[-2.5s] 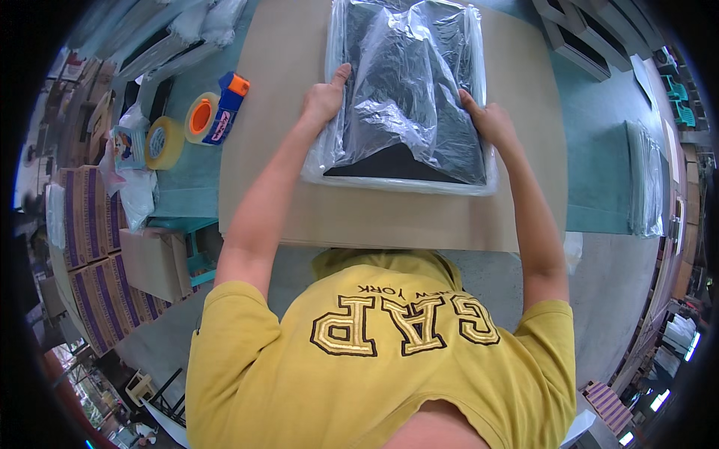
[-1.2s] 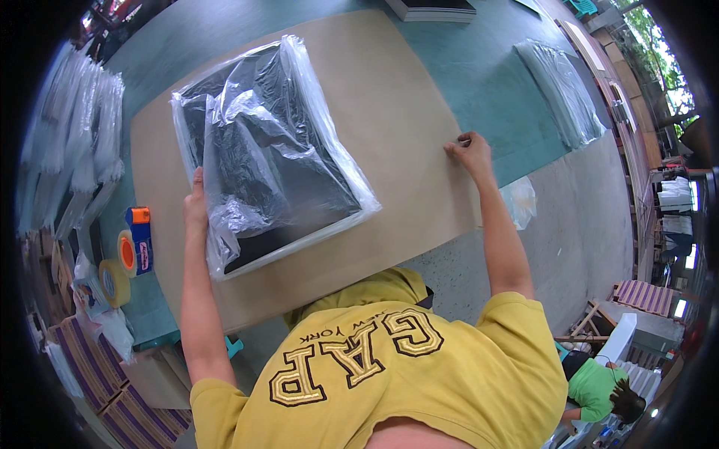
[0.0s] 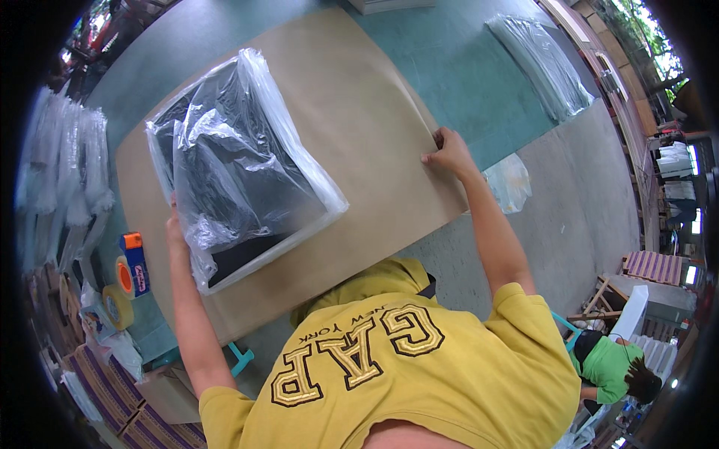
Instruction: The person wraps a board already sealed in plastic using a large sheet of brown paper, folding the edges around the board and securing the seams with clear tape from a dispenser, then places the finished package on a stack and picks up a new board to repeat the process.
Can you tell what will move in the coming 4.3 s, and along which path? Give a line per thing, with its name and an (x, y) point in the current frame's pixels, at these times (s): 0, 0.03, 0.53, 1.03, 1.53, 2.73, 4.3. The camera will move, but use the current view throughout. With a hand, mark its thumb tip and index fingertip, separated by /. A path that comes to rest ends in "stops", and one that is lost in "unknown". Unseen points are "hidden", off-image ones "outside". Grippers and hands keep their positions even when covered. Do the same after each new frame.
black board sealed in clear plastic: (234, 168) (234, 168) (238, 165) (237, 159) (184, 204) stops
large brown wrapping paper sheet: (331, 157) (332, 156) (324, 148) (339, 129) (241, 146) (249, 157) (236, 179)
left hand: (171, 204)/(189, 210) (172, 206)/(188, 210) (176, 196)/(195, 214) (192, 185)/(190, 212) (202, 152)/(168, 158) (202, 156)/(165, 155) (147, 245)/(154, 255)
right hand: (422, 157)/(435, 139) (422, 155)/(434, 138) (406, 94)/(412, 82) (416, 85)/(421, 88) (205, 189)/(219, 186) (307, 168)/(323, 153) (251, 140)/(251, 114)

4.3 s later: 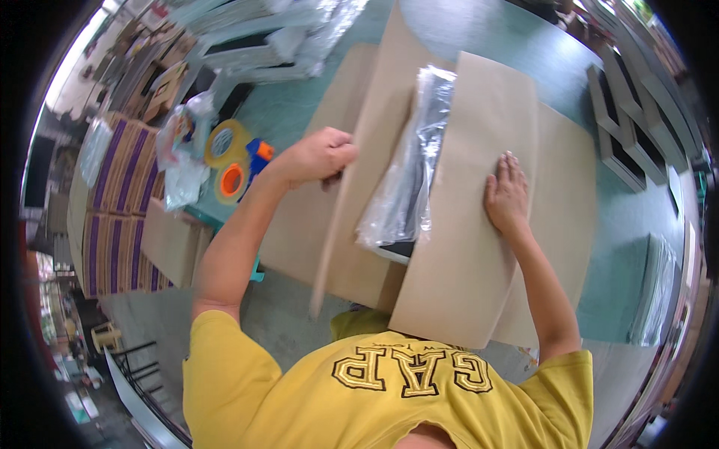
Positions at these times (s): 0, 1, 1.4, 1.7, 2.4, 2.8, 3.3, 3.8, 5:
large brown wrapping paper sheet: (466, 196) (456, 185) (461, 178) (464, 176) (458, 160) stops
blue and orange tape dispenser: (244, 174) (244, 174) (247, 167) (484, 56) (536, 102) (528, 94) (521, 138) (520, 141) (280, 354)
left hand: (352, 157)/(345, 170) (288, 155)/(272, 138) (255, 167)/(243, 145) (438, 67)/(434, 48) (513, 127)/(517, 109) (527, 128)/(522, 99) (528, 140)/(507, 124) (528, 135)/(510, 129) (302, 329)/(279, 320)
right hand: (491, 178)/(504, 159) (487, 177)/(486, 173) (485, 175)/(483, 172) (487, 176)/(485, 173) (537, 52)/(527, 70) (519, 62)/(520, 66) (498, 71)/(504, 67) (484, 81)/(488, 65) (457, 112)/(484, 87)

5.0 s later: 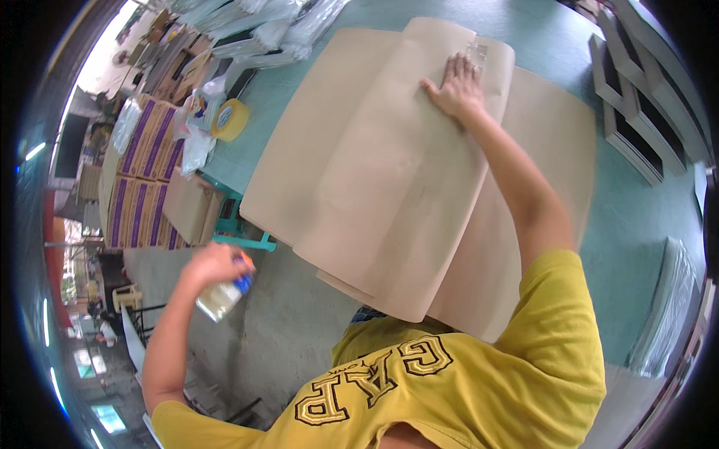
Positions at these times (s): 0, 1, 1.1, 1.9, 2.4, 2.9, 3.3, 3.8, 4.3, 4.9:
large brown wrapping paper sheet: (404, 157) (415, 153) (416, 150) (431, 152) (445, 158) (443, 164) (438, 148) (431, 156) (431, 150) (435, 154)
blue and orange tape dispenser: (228, 286) (250, 175) stops
left hand: (255, 271)/(241, 263) (438, 298)/(430, 270) (404, 271)/(402, 252) (316, 288)/(326, 282) (396, 156)/(399, 147) (356, 273)/(368, 258) (338, 212)/(343, 228) (350, 237)/(365, 249) (380, 217)/(404, 210) (330, 223)/(347, 215)
right hand: (424, 81)/(455, 56) (416, 165)/(443, 130) (419, 164)/(445, 131) (337, 272)/(345, 251) (370, 257)/(386, 244) (363, 279)/(372, 266) (472, 255)/(451, 260) (399, 277)/(388, 284) (422, 248)/(427, 209) (394, 231)/(375, 191)

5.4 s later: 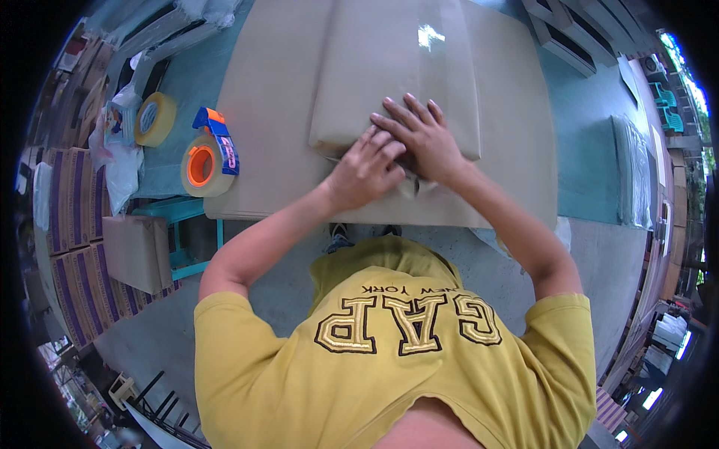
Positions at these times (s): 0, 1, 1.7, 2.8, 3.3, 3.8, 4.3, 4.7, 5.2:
large brown wrapping paper sheet: (395, 73) (399, 60) (414, 57) (415, 59) (402, 60) (403, 44) (461, 99) (469, 113) (364, 78)
blue and orange tape dispenser: (210, 155) (210, 155) (423, 108) (362, 109) (287, 87) (219, 92) stops
left hand: (392, 172)/(396, 165) (276, 116)/(258, 99) (402, 113)/(425, 108) (389, 121)/(396, 101) (286, 134)/(293, 120) (237, 119)/(234, 85) (344, 27)/(340, 2) (425, 70)/(404, 72) (275, 155)/(275, 156)
right hand: (400, 150)/(380, 116) (415, 86)/(399, 100) (447, 100)/(433, 90) (426, 88)/(459, 75) (410, 93)/(441, 79) (314, 114)/(338, 67) (533, 192)/(545, 194) (501, 150)/(503, 170) (432, 153)/(435, 140)

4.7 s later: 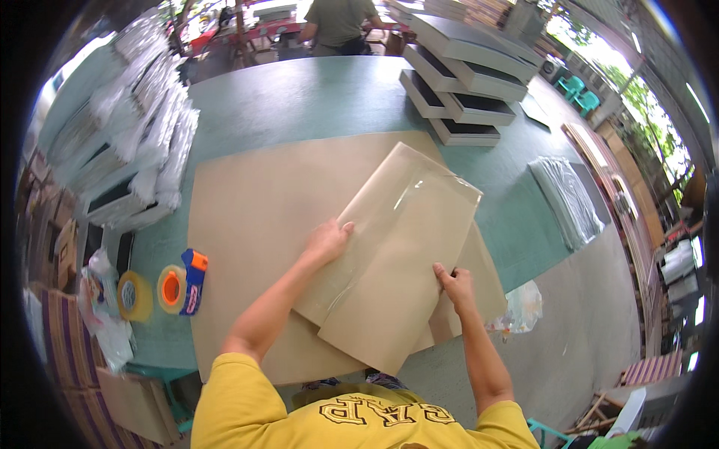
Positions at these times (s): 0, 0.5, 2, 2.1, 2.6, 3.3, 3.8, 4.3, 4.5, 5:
large brown wrapping paper sheet: (395, 249) (300, 257) (297, 267) (298, 267) (294, 245) (292, 258) (309, 239) (298, 249) (298, 248) (296, 255)
left hand: (348, 227)/(332, 231) (248, 334)/(248, 331) (406, 340)/(392, 326) (406, 338)/(391, 323) (326, 333)/(317, 325) (272, 249)/(261, 237) (265, 332)/(261, 326) (345, 377)/(340, 360) (280, 320)/(290, 330) (326, 363)/(332, 369)
right hand: (433, 268)/(442, 280) (371, 305)/(370, 293) (296, 244)/(291, 222) (295, 244)/(290, 223) (377, 279)/(378, 277) (279, 381)/(279, 356) (332, 329)/(338, 312) (406, 346)/(397, 343) (384, 267)/(372, 289) (354, 372)/(349, 378)

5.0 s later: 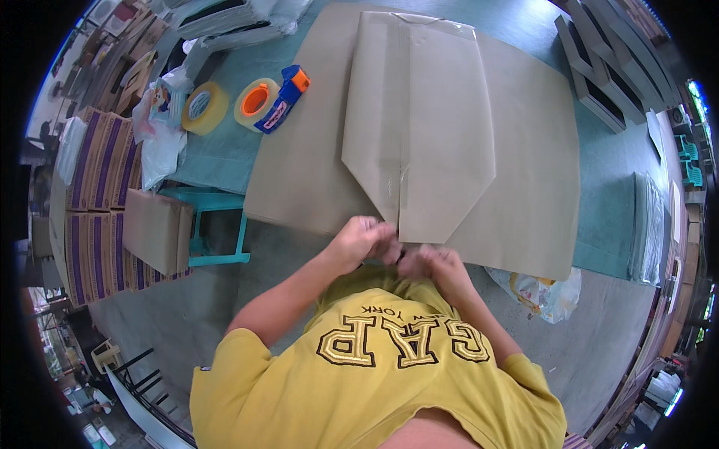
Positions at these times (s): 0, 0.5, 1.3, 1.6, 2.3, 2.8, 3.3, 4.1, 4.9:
large brown wrapping paper sheet: (418, 107) (414, 100) (412, 100) (412, 97) (409, 96) (414, 92) (418, 90) (420, 88) (429, 98)
blue and orange tape dispenser: (271, 101) (271, 101) (271, 101) (271, 101) (271, 101) (271, 101) (271, 101) (267, 96) (367, 120)
left hand: (395, 232)/(396, 242) (391, 178)/(415, 149) (390, 220)/(408, 204) (400, 217)/(414, 200) (397, 187)/(393, 184) (389, 174)/(396, 168) (416, 158)/(393, 151) (279, 101)/(262, 76) (370, 128)/(381, 112)
right hand: (419, 255)/(408, 260) (463, 190)/(462, 142) (424, 173)/(401, 130) (421, 173)/(400, 127) (443, 172)/(427, 133) (451, 180)/(446, 152) (437, 158)/(444, 154) (426, 106)/(409, 107) (474, 124)/(461, 116)

